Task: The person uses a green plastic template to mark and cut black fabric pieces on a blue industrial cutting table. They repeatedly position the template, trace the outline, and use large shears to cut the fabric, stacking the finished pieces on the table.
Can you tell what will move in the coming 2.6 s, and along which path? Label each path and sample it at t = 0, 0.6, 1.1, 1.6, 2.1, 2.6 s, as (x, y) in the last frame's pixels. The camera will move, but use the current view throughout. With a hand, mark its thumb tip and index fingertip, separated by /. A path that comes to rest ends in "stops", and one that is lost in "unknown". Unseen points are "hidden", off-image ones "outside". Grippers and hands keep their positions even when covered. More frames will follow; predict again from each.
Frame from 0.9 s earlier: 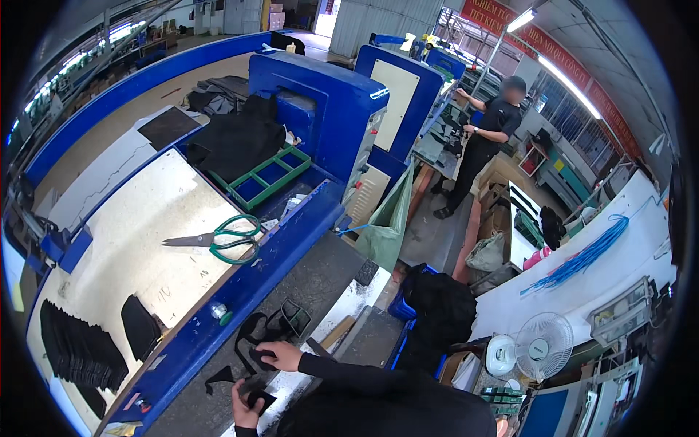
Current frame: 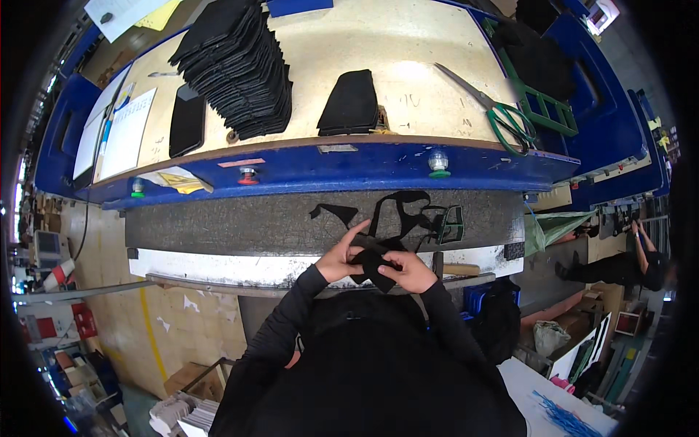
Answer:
small black cut fabric piece: (375, 265) (369, 263) (391, 272) (391, 276) (394, 250) (354, 104)
left hand: (366, 270)/(367, 220) (355, 249)/(358, 243) (378, 253)/(394, 253) (389, 266)/(399, 260) (384, 251)/(388, 245) (347, 108)/(336, 81)
right hand: (379, 270)/(381, 266) (382, 277)/(387, 272) (390, 269)/(393, 267) (391, 268)/(390, 264) (395, 251)/(398, 240) (365, 72)/(370, 75)

